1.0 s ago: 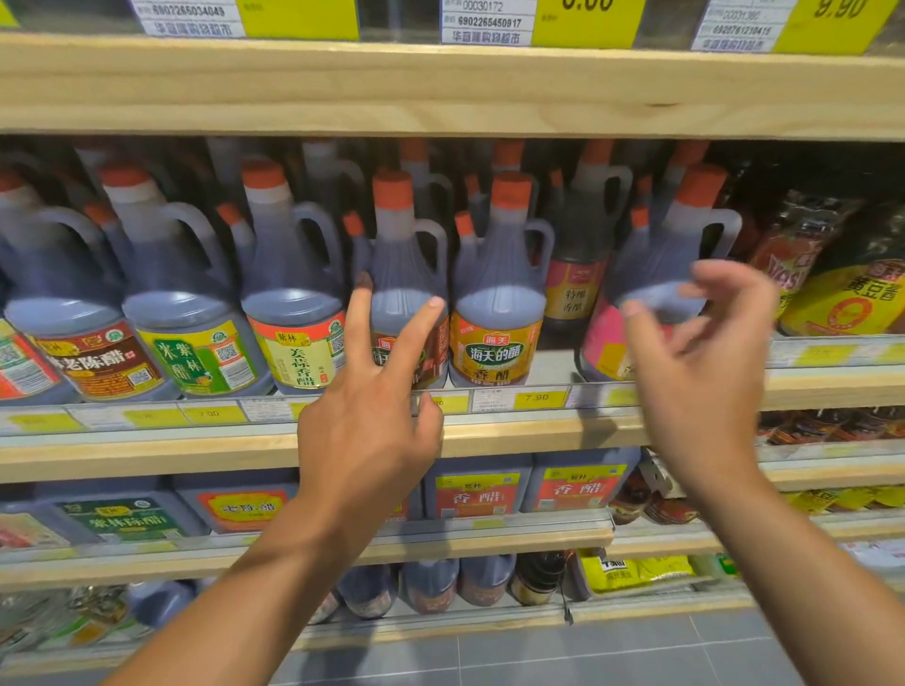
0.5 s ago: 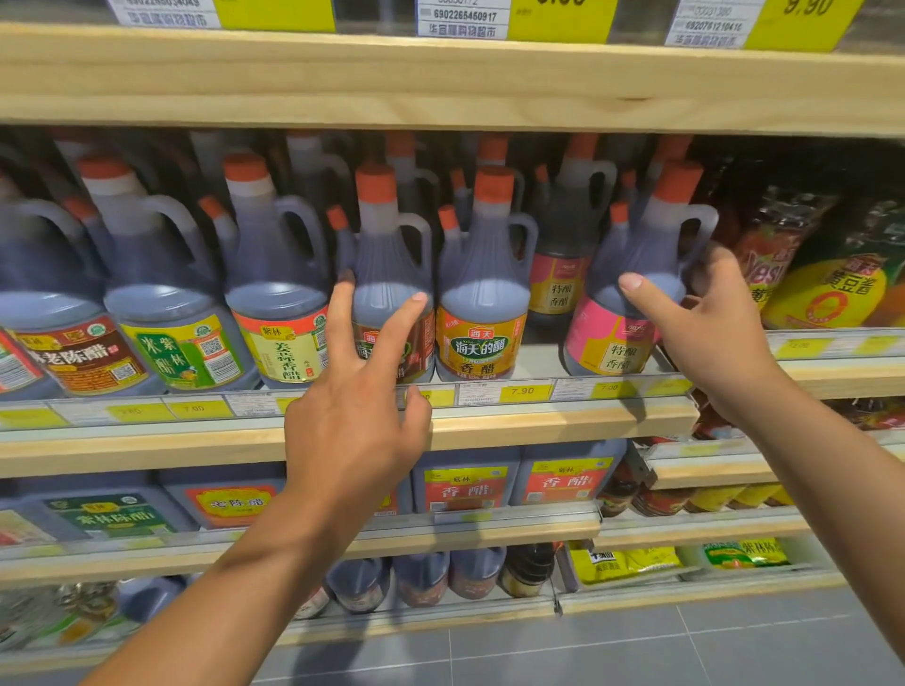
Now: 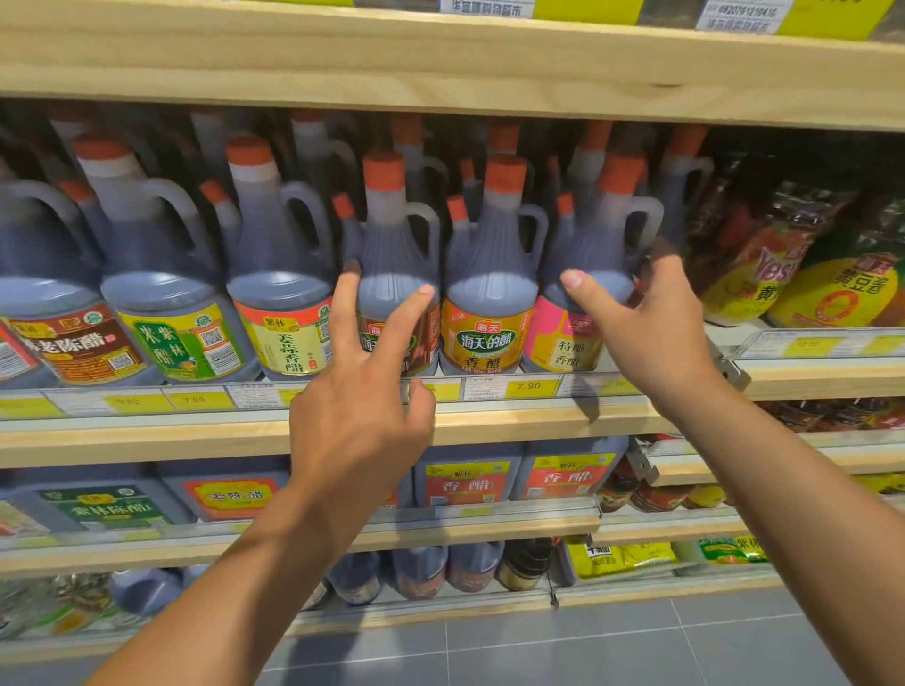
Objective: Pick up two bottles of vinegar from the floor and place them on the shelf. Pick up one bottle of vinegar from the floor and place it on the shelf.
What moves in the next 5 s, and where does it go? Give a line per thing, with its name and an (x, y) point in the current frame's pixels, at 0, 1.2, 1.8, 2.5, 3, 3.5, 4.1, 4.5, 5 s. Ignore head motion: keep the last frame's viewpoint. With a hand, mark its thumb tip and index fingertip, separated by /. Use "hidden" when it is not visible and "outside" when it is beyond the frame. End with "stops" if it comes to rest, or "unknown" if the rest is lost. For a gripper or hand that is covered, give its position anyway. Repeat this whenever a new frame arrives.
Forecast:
left hand: (421, 391)/(428, 292) outside/(845, 542) outside outside outside outside outside outside outside
right hand: (566, 272)/(613, 248) outside outside outside outside outside outside outside outside

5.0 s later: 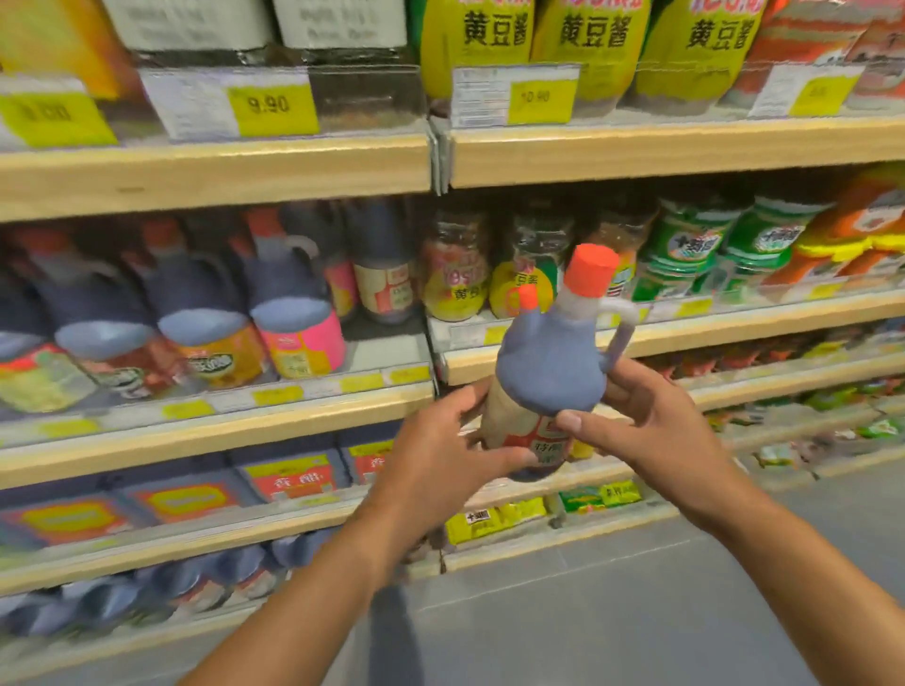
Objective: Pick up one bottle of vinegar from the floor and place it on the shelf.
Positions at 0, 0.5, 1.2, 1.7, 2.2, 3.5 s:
vinegar bottle with beige and red label: (549, 371) (409, 347) (375, 316) (375, 291) (377, 290) (346, 319)
left hand: (536, 455)/(520, 381) (405, 431)/(390, 370) (343, 369)/(327, 310) (293, 336)/(268, 292) (295, 274)/(264, 304) (171, 275)/(136, 305)
right hand: (552, 423)/(557, 364) (405, 385)/(408, 344) (345, 357)/(384, 288) (344, 324)/(380, 305) (348, 299)/(387, 294) (259, 246)/(290, 247)

